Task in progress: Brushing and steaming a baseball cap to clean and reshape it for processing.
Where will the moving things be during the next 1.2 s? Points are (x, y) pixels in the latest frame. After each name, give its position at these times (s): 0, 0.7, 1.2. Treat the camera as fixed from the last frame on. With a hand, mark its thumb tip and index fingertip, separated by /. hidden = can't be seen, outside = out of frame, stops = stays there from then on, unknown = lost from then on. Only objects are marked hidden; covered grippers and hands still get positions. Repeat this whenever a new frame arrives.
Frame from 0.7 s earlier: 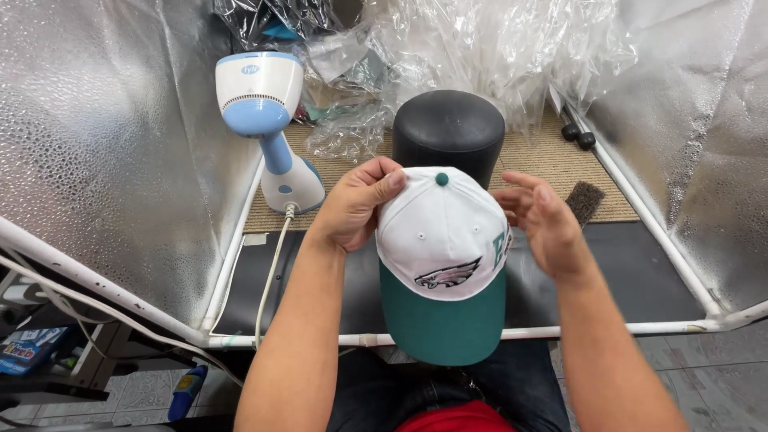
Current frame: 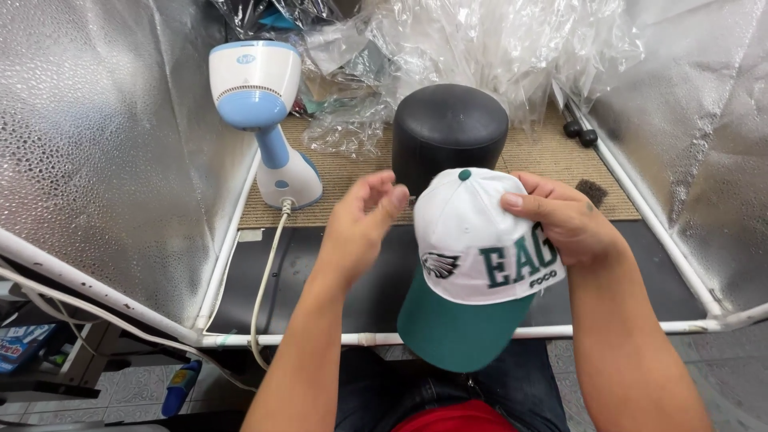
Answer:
white and green Eagles baseball cap: (478, 264) (454, 236) (461, 242)
left hand: (406, 190)/(393, 178) (389, 227)/(387, 196) (405, 228)/(396, 170)
right hand: (507, 199)/(494, 203) (394, 334)/(402, 247) (515, 213)/(505, 184)

